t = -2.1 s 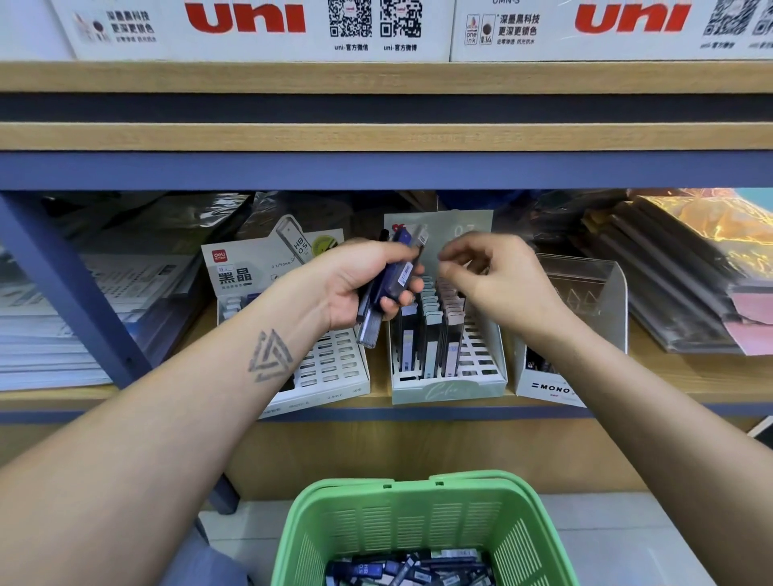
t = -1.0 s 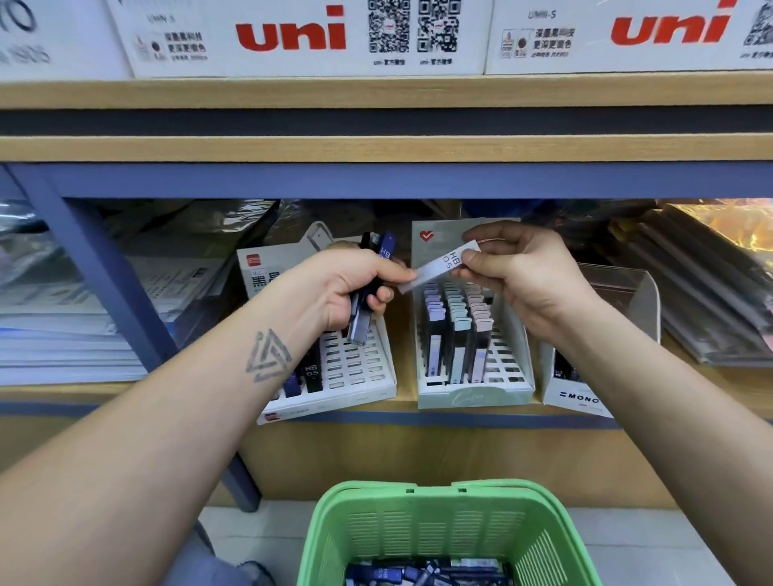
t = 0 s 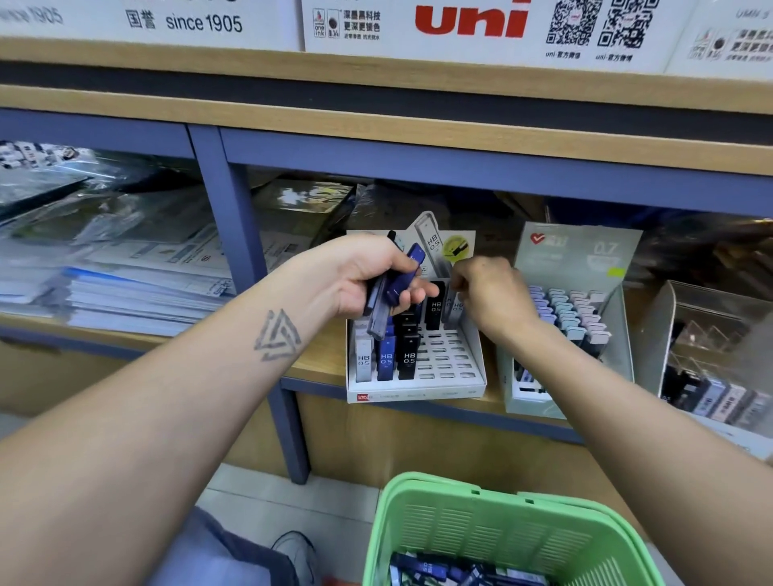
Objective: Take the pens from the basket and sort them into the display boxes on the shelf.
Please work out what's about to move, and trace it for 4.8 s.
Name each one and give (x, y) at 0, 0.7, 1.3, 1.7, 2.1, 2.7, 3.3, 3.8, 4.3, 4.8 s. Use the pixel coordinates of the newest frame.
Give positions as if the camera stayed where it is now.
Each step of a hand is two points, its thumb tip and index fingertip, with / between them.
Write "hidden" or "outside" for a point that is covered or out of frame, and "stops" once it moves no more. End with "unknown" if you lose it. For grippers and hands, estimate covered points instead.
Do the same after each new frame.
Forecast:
bunch of pencil lead cases: (384, 294) (384, 300) (379, 291) (369, 297) (375, 297) (406, 287) (501, 300) (513, 304) hidden hidden
blue HB lead case: (405, 273) (417, 286) (433, 293) (422, 305) (421, 306) hidden hidden hidden hidden hidden
long translucent lead case with pale cap: hidden hidden hidden hidden (380, 300) (429, 296) (579, 284) (669, 339) (641, 316) (622, 324)
left hand: (411, 273)/(421, 278) (416, 285)/(434, 294) (395, 264)/(410, 268) (388, 270)/(404, 272) (399, 272)/(411, 273) (443, 267)/(459, 281) (554, 282)/(568, 299) (580, 261)/(573, 288) (583, 263)/(593, 273) (581, 270)/(576, 274)
right hand: (474, 288)/(457, 283) (450, 255)/(440, 256) (443, 274)/(438, 266) (442, 295)/(429, 288) (436, 295)/(423, 289) (459, 256)/(450, 245) (624, 237)/(613, 231) (661, 286)/(657, 281) (644, 287)/(636, 278) (628, 298)/(613, 291)

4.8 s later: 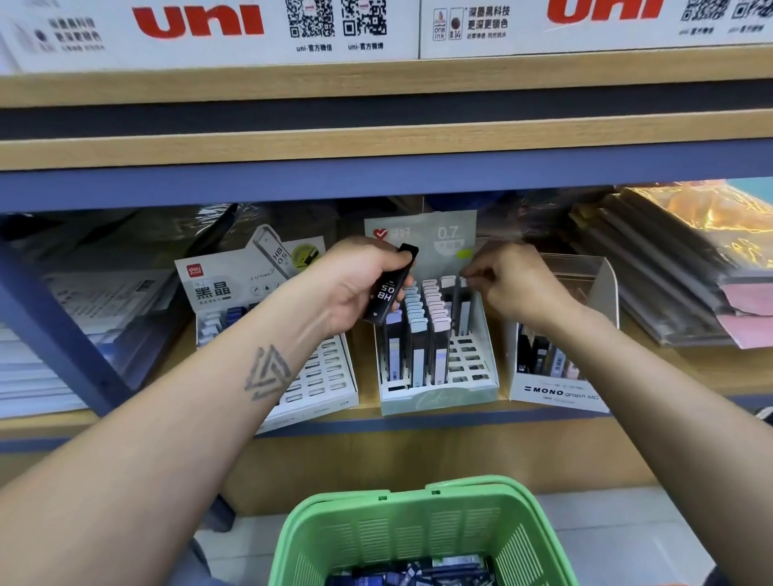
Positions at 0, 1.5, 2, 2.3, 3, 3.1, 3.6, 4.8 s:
black HB lead case: (390, 285) (300, 258) (304, 321) stops
left hand: (409, 262)/(411, 266) (237, 299)/(239, 294) (260, 341)/(251, 338) (260, 339)/(248, 339) (260, 338)/(249, 338) (259, 339)/(249, 338) (257, 329)/(251, 330) outside/(372, 574)
right hand: (474, 278)/(461, 273) (311, 253)/(300, 240) (303, 308)/(287, 303) (303, 306)/(287, 301) (305, 303)/(288, 299) (305, 302)/(291, 298) (324, 328)/(297, 318) outside/(449, 554)

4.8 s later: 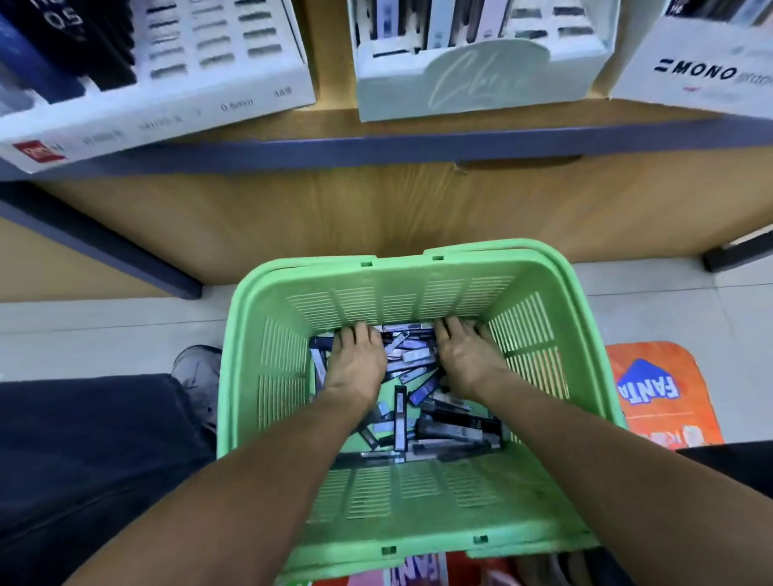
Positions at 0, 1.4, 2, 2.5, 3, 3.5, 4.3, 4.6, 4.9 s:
bunch of mostly blue lead cases: hidden (390, 360) (384, 374) (398, 386) (398, 369) (397, 349) (381, 318) (370, 288) (321, 247)
small pink lead case: hidden hidden (365, 338) (391, 343) (381, 329) (353, 309) (382, 237) (414, 188) (499, 118)
left hand: (348, 374)/(358, 336) (411, 353)/(375, 365) (403, 359)/(382, 363) (433, 390)/(413, 373) (424, 357)/(418, 358) (421, 321)/(414, 326) (425, 326)/(395, 297) (422, 321)/(402, 276) (381, 287)/(366, 245)
right hand: (464, 376)/(440, 319) (409, 394)/(407, 370) (411, 399)/(396, 380) (424, 365)/(388, 319) (425, 356)/(399, 303) (440, 442)/(420, 387) (439, 300)/(436, 272) (414, 156)/(420, 158) (498, 58)/(463, 70)

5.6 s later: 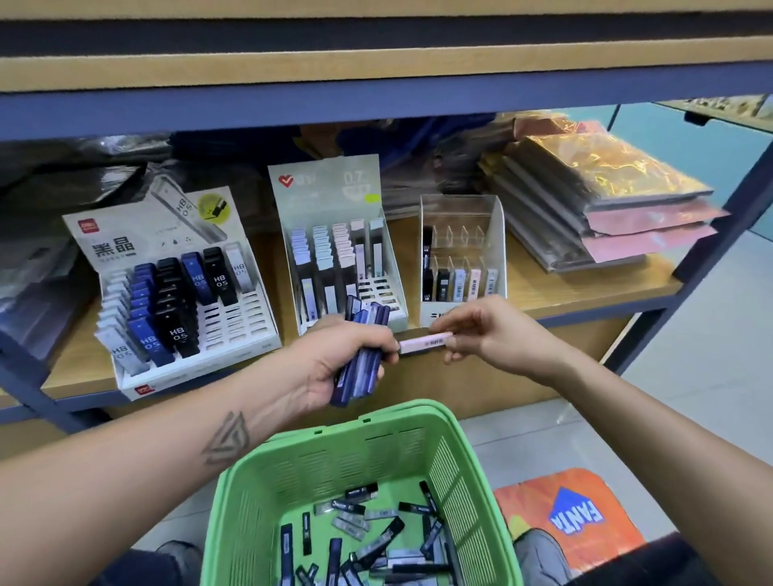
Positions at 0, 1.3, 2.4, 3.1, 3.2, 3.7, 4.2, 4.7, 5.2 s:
bunch of mostly blue lead cases: (361, 352) (414, 319) (404, 328) (302, 288) (286, 289) (149, 258) (111, 260) (113, 266) (124, 265)
small pink lead case: (425, 342) (476, 285) hidden hidden hidden hidden hidden hidden hidden
blue HB lead case: hidden hidden (429, 330) (391, 296) (368, 299) (216, 247) (203, 273) (183, 282) (179, 279)
left hand: (397, 356)/(395, 351) (444, 322)/(441, 320) (450, 321)/(441, 317) (347, 278)/(341, 275) (323, 282)/(319, 273) (196, 253)/(172, 244) (155, 235)/(131, 234) (157, 246)/(136, 248) (161, 232)/(146, 247)
right hand: (446, 345)/(433, 334) (485, 280)/(482, 272) (441, 294)/(436, 286) (365, 284)/(360, 272) (338, 290)/(333, 276) (254, 244)/(256, 237) (210, 245)/(198, 233) (192, 266)/(184, 260) (194, 252)/(179, 246)

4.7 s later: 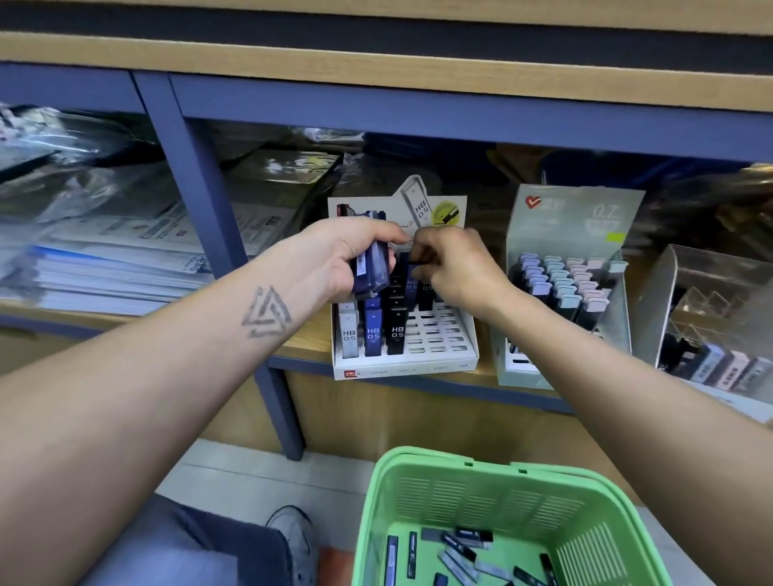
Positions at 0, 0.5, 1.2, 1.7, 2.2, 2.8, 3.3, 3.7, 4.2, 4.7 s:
bunch of mostly blue lead cases: (368, 257) (377, 258) (402, 257) (372, 244) (370, 250) (374, 248) (370, 247) (371, 240) (374, 246) (384, 247)
blue HB lead case: hidden hidden (426, 259) (429, 243) (428, 267) (411, 287) stops
silver HB lead case: hidden hidden hidden (385, 258) (381, 261) (387, 257) (389, 263) (415, 247) (449, 267) (449, 281)
left hand: (407, 247)/(395, 245) (413, 233)/(403, 246) (445, 225)/(433, 235) (409, 225)/(401, 223) (403, 228)/(391, 233) (394, 227)/(393, 237) (417, 205)/(410, 226) (417, 235)/(409, 226) (401, 232)/(397, 232) (412, 240)/(411, 237)
right hand: (417, 270)/(414, 263) (426, 257)/(412, 248) (427, 281)/(428, 270) (459, 259)/(450, 244) (442, 251)/(436, 238) (426, 282)/(407, 272) (391, 265)/(399, 245) (416, 263)/(423, 248) (449, 237)/(447, 232) (454, 266)/(447, 261)

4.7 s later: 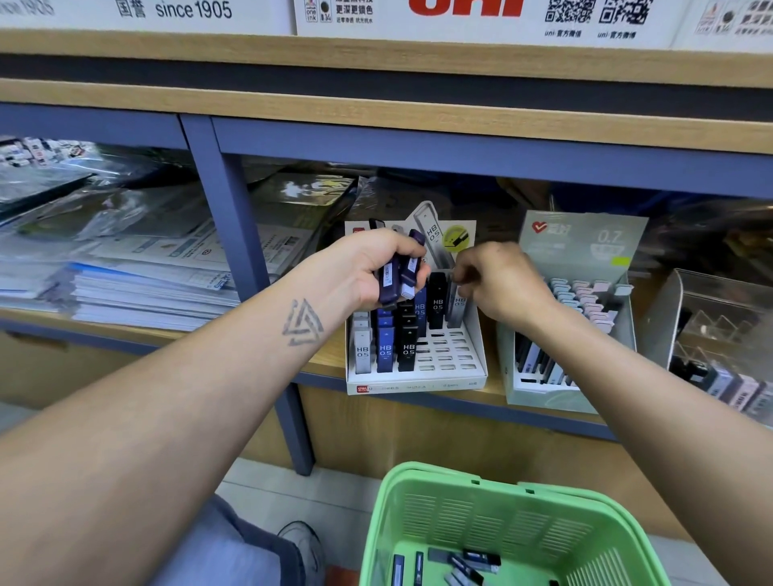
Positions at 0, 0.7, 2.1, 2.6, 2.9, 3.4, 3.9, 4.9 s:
bunch of mostly blue lead cases: (396, 268) (392, 272) (386, 286) (388, 284) (383, 281) (388, 272) (390, 266) (594, 294)
blue HB lead case: (412, 257) (416, 260) (437, 296) (424, 317) stops
small dark lead case with pale blue label: hidden hidden hidden hidden hidden hidden (441, 282) (658, 316)
left hand: (423, 262)/(422, 259) (427, 261)/(427, 261) (403, 270)/(412, 270) (405, 269)/(417, 268) (401, 264)/(414, 265) (403, 247)/(413, 243) (429, 241)/(426, 243) (650, 303)/(649, 289)
right hand: (463, 287)/(456, 282) (471, 287)/(460, 282) (442, 280)/(438, 267) (428, 303)/(421, 295) (434, 299)/(422, 291) (398, 305)/(416, 254) (442, 302)/(439, 269) (673, 293)/(666, 282)

